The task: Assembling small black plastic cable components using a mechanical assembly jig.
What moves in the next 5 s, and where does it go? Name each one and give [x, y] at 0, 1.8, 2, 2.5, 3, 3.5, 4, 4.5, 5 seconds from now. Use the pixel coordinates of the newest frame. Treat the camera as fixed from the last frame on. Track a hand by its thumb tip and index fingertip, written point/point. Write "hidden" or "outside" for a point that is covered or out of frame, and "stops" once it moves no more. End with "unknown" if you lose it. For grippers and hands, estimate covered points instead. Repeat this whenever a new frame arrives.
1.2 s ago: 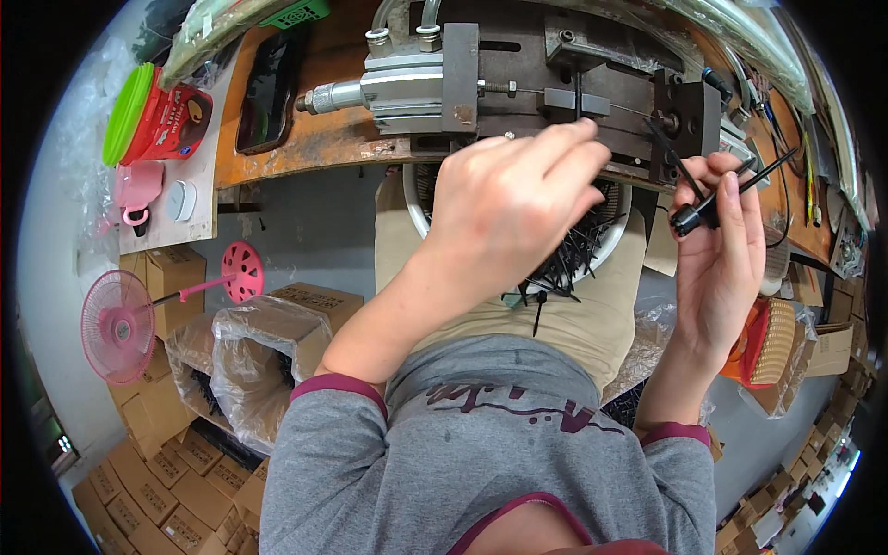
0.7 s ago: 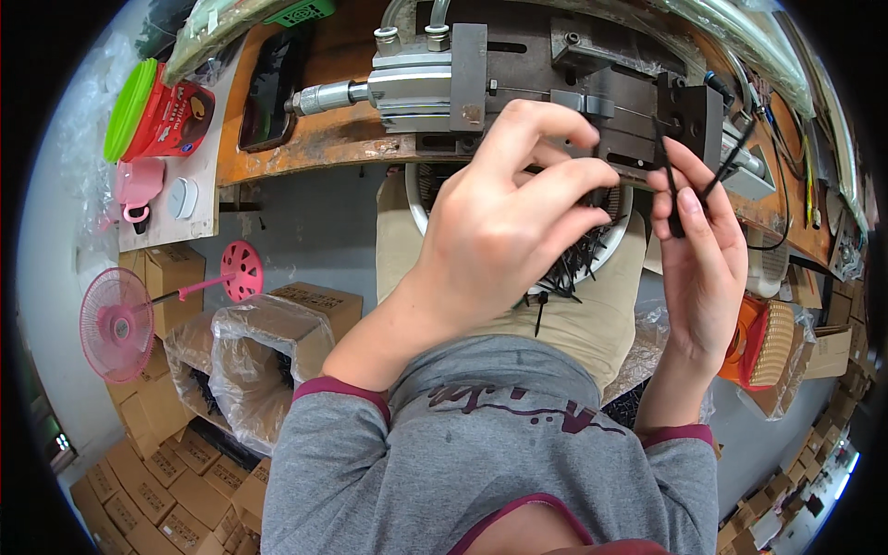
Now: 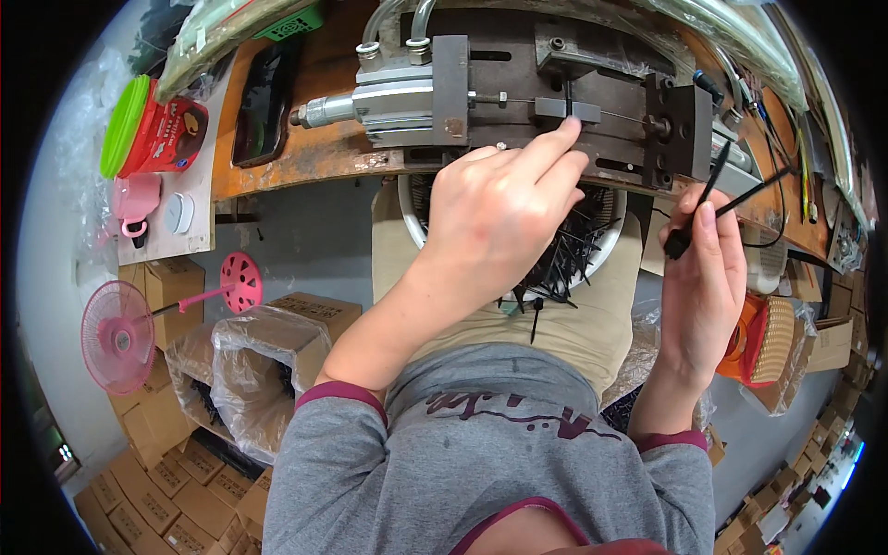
white plastic basket: [534, 243] [534, 243] [534, 243] [534, 243] [534, 243] [534, 243] [534, 243] [534, 243] [510, 225]
heap of black cable ties: [566, 255] [566, 255] [566, 255] [566, 255] [566, 255] [566, 255] [566, 255] [566, 255] [511, 229]
black cable tie: hidden [571, 105] [569, 97] [570, 128] hidden hidden hidden hidden hidden
black cable tie: [536, 316] [536, 316] [536, 316] [536, 316] [524, 303] [522, 306] hidden hidden hidden
left hand: [571, 197]/[575, 163] [568, 215]/[578, 183] [564, 192]/[570, 167] [551, 200]/[558, 181] [488, 316]/[503, 302] [518, 296]/[532, 285] [523, 259]/[521, 251] [486, 270]/[481, 262] [393, 184]/[402, 177]
right hand: [714, 208]/[692, 196] [636, 215]/[620, 188] [627, 228]/[615, 208] [578, 299]/[600, 248] [524, 265]/[536, 210] [526, 223]/[540, 172] [569, 245]/[606, 204] [538, 306]/[536, 291] [624, 216]/[624, 209]

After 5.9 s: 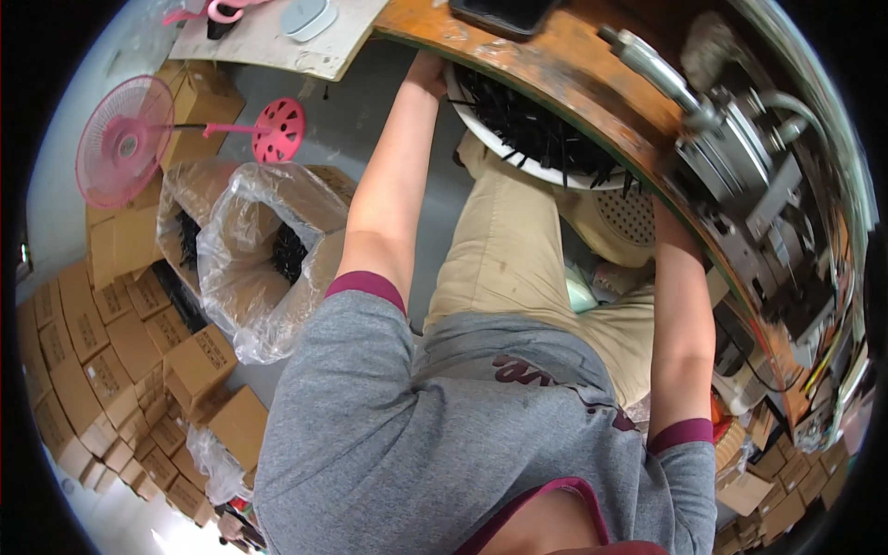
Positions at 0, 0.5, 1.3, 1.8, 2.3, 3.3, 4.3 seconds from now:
white plastic basket: [538, 128] [419, 128] [296, 293] [479, 393] [632, 392] [547, 426] [560, 479]
heap of black cable ties: [534, 128] [413, 128] [289, 272] [463, 215] [687, 323] [576, 419] [603, 440]
left hand: [454, 26]/[461, 25] [321, 130]/[328, 124] [152, 326]/[163, 298] [72, 347]/[80, 313] [861, 340]/[852, 318] [606, 385]/[612, 380] [632, 375]/[635, 375]
right hand: [676, 123]/[666, 117] [531, 99]/[538, 99] [469, 191]/[474, 205] unknown

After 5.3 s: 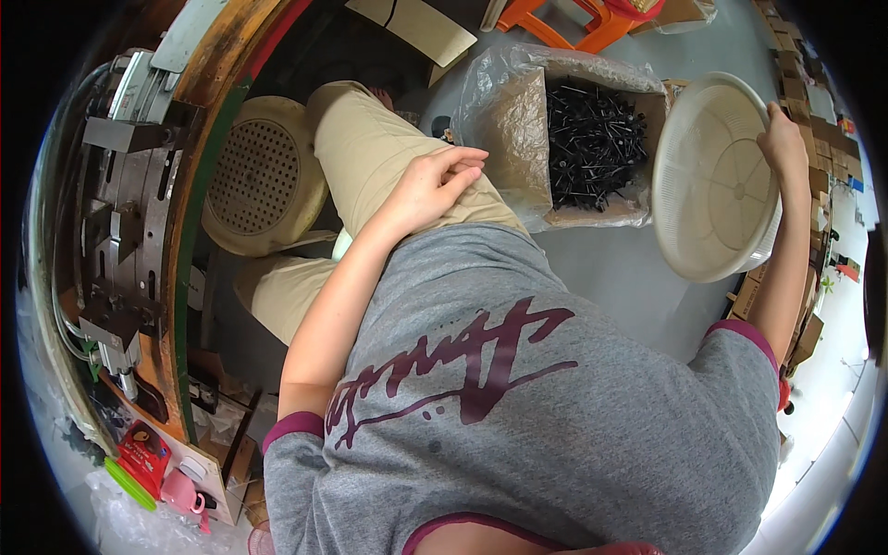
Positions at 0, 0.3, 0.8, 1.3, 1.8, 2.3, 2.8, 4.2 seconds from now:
white plastic basket: [716, 178] [726, 131] [477, 121] [312, 185] [291, 214] [259, 242] stops
left hand: [477, 173]/[483, 157] [468, 160]/[473, 138] [327, 209]/[324, 183] [247, 274]/[227, 276] [213, 348]/[191, 327] unknown
right hand: [769, 134]/[768, 103] [808, 120]/[816, 91] outside [312, 80]/[308, 60] [335, 157]/[308, 144] unknown

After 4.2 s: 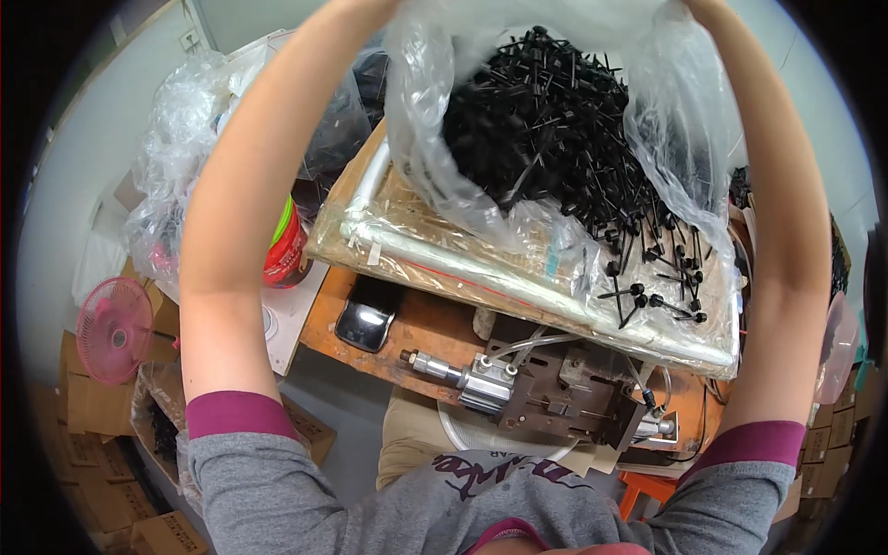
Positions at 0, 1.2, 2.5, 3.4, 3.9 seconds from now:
large clear plastic bag: [541, 83] [563, 72] [610, 190] [648, 139] [617, 103]
left hand: outside [487, 241]/[435, 96] [588, 271]/[651, 261] [559, 95]/[568, 24] [471, 99]/[459, 68]
right hand: outside outside [577, 338]/[566, 294] [764, 134]/[772, 104] [744, 102]/[745, 66]

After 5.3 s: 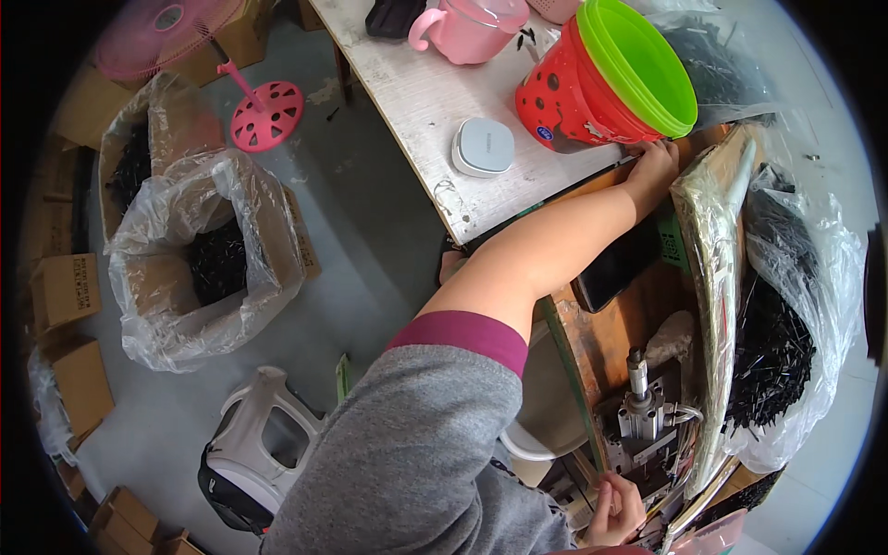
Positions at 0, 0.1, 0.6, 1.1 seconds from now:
left hand: [663, 170]/[656, 147] [661, 165]/[654, 144] [637, 163]/[627, 151] [595, 304]/[593, 289]
right hand: [605, 484]/[607, 478] [592, 481]/[594, 474] [559, 483]/[565, 473] [533, 476]/[535, 471]

